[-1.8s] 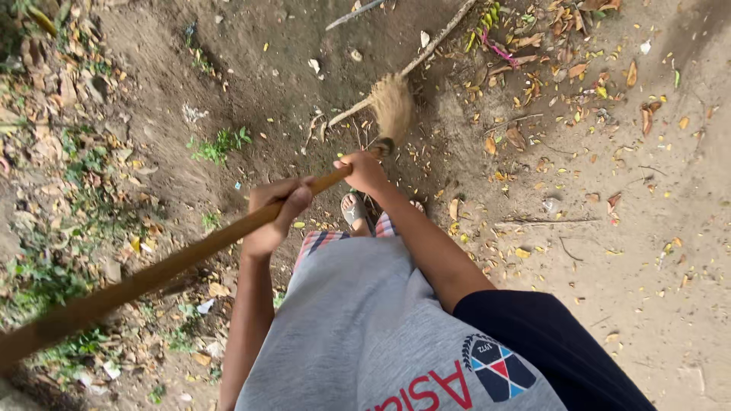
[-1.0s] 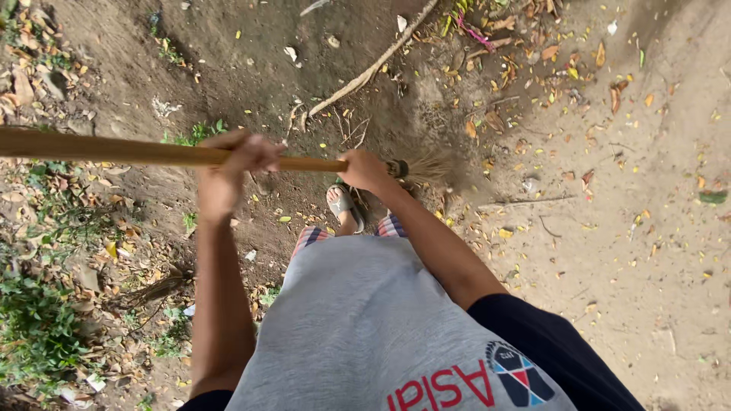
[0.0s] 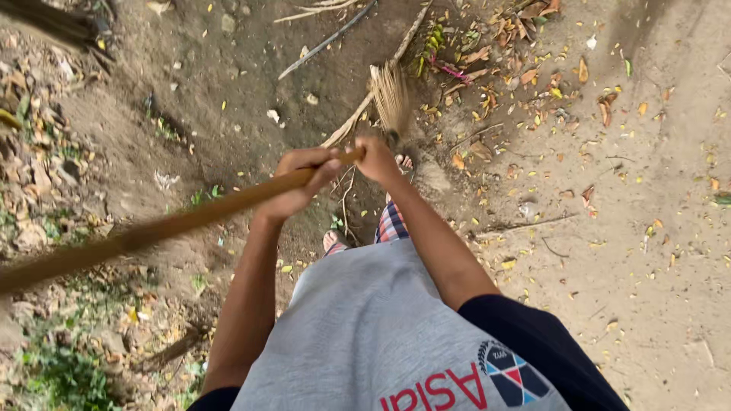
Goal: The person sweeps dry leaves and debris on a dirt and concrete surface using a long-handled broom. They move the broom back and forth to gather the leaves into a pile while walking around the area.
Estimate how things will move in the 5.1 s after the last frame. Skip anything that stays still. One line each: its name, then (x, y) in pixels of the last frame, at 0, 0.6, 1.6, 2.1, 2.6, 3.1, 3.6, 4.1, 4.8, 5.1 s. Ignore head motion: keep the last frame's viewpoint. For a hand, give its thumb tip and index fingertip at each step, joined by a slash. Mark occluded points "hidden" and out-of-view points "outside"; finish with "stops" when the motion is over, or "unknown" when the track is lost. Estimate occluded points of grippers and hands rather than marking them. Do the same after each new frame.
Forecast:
long-handled stick broom: (337, 162) (344, 119) (413, 31) outside outside outside (426, 93) (457, 79) (470, 118) (442, 22)
scattered dry leaves and debris: (503, 91) outside outside outside outside outside (631, 22) outside (706, 83) outside
pink scrap: (450, 71) (450, 71) outside outside outside outside (654, 28) (602, 159) stops
yellow-green leafy sprig: (432, 46) (432, 46) outside outside outside outside (629, 62) outside (613, 262) (613, 262)
left hand: (336, 168)/(331, 184) (308, 76)/(316, 104) outside outside outside outside (433, 34)/(437, 47) outside/(498, 45) (484, 61)/(486, 78) outside
right hand: (347, 154)/(357, 159) (345, 132)/(350, 140) (413, 58)/(418, 75) outside outside (421, 11)/(429, 24) (454, 132)/(451, 131) (411, 100)/(413, 107) (477, 145)/(481, 150) (421, 35)/(430, 53)

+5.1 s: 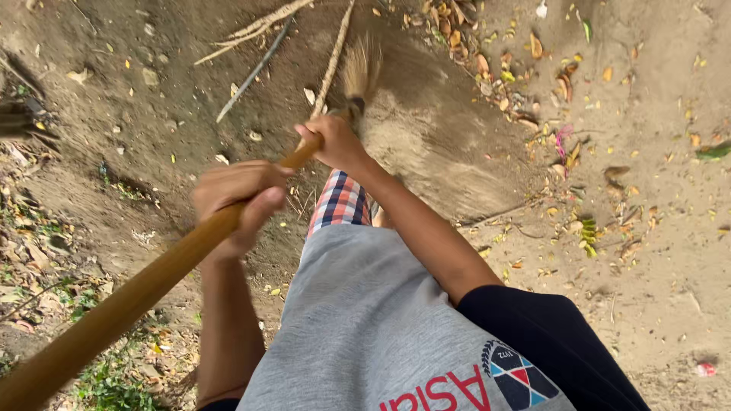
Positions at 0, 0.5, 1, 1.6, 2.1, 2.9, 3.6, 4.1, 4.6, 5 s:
long-handled stick broom: (295, 160) (258, 62) (306, 45) outside outside outside outside outside outside outside
scattered dry leaves and debris: (548, 137) (491, 7) (541, 14) outside outside outside outside outside outside outside
left hand: (270, 179)/(278, 196) (159, 9)/(181, 34) outside/(248, 12) outside outside outside outside outside outside outside
right hand: (299, 133)/(315, 145) (316, 77)/(317, 77) (351, 65)/(360, 67) outside (452, 0)/outside outside outside outside outside outside

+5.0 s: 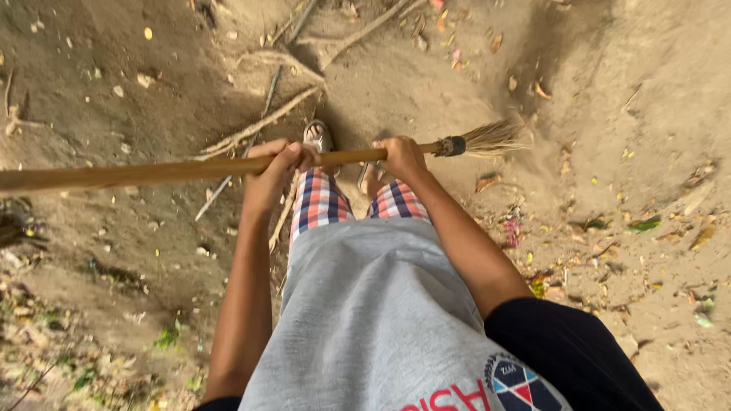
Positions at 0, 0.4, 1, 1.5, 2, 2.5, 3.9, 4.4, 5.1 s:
long-handled stick broom: (343, 158) (324, 123) (227, 81) outside outside outside (433, 69) (475, 63) (505, 80)
scattered dry leaves and debris: (565, 223) (598, 236) (565, 170) outside outside (584, 34) outside outside outside
left hand: (293, 144)/(302, 163) (289, 131)/(296, 159) (94, 57)/(140, 103) outside outside outside (430, 79)/(426, 112) (473, 11)/(479, 31) (557, 60)/(546, 89)
right hand: (368, 151)/(374, 155) (335, 103)/(350, 118) (247, 63)/(265, 83) outside/(202, 17) outside outside (412, 47)/(414, 67) (460, 64)/(454, 62) (472, 69)/(470, 86)

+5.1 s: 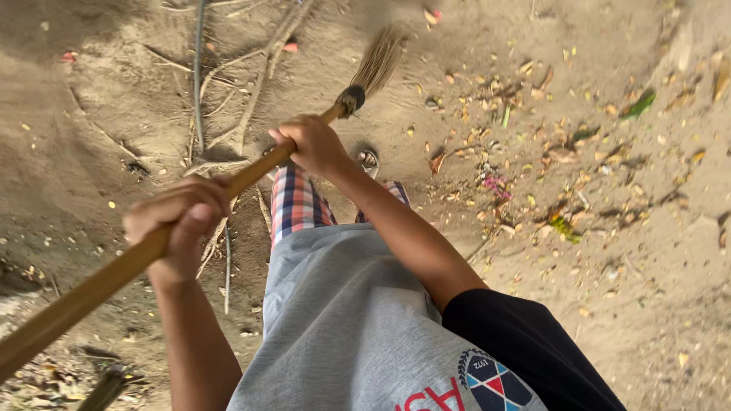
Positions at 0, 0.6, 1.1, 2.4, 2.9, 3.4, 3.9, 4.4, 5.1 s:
long-handled stick broom: (265, 164) (351, 93) (294, 15) outside outside outside (476, 90) (619, 70) outside
scattered dry leaves and debris: (548, 154) (570, 56) outside hidden hidden hidden outside outside outside
yellow-green leafy sprig: (563, 227) (563, 227) (563, 227) (563, 227) (563, 227) (563, 227) (563, 227) (563, 227) outside
left hand: (203, 198)/(220, 216) (321, 51)/(329, 65) outside outside outside outside (496, 41)/(483, 64) outside/(697, 61) outside
right hand: (275, 139)/(288, 149) (390, 100)/(389, 97) (337, 44)/(340, 42) outside outside outside (477, 123)/(475, 108) (576, 70)/(563, 80) (588, 7)/(586, 4)

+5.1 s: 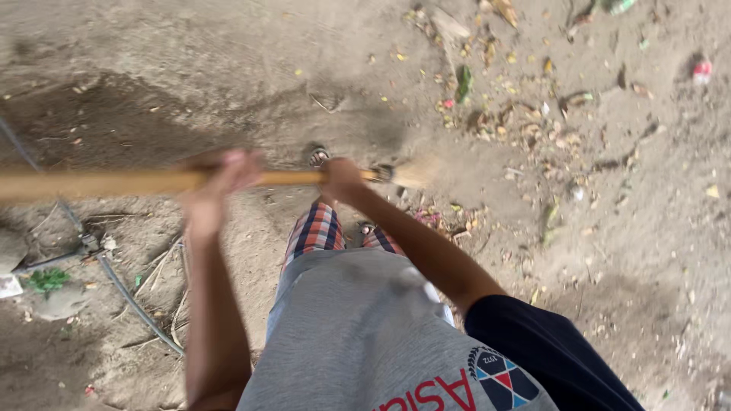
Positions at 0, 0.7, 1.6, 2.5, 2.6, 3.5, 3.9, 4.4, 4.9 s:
long-handled stick broom: (291, 178) (353, 143) (454, 101) (463, 3) (474, 40) (645, 221) (540, 228) (672, 161) (592, 218)
scattered dry leaves and debris: (525, 143) (543, 101) (642, 93) (639, 185) (703, 221) (703, 221) (703, 221) outside outside
left hand: (240, 160)/(252, 170) (331, 112)/(331, 128) (451, 45)/(447, 63) outside outside (727, 265)/(713, 249) (613, 241)/(600, 235) outside (677, 236)/(659, 233)
right hand: (319, 181)/(318, 176) (392, 156)/(393, 155) (474, 128)/(475, 129) (452, 58)/(453, 62) (462, 85)/(460, 91) (615, 201)/(596, 209) (500, 222)/(488, 221) (619, 158)/(599, 158) (546, 214)/(531, 208)

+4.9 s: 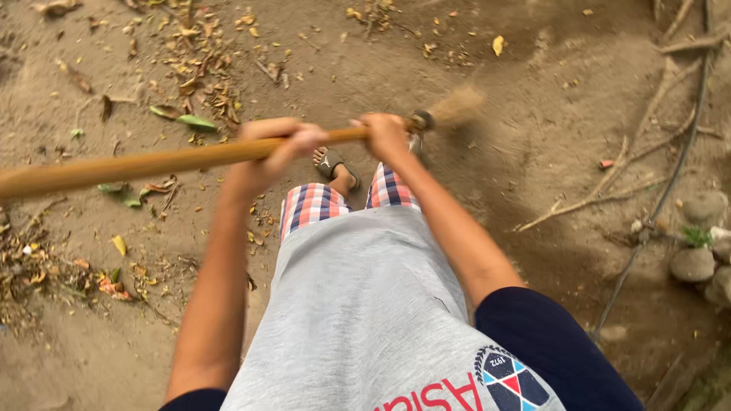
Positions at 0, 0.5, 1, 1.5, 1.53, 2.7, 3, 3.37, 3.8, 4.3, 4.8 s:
long-handled stick broom: (339, 135) (338, 65) (496, 38) outside outside outside outside outside outside outside outside
scattered dry leaves and debris: (194, 80) (262, 22) outside outside outside outside outside outside outside outside outside
left hand: (311, 136)/(318, 137) (338, 63)/(343, 61) outside/(532, 4) outside outside outside outside outside outside outside outside
right hand: (352, 122)/(360, 132) (333, 58)/(337, 61) (487, 51)/(488, 61) outside outside outside outside outside outside outside outside

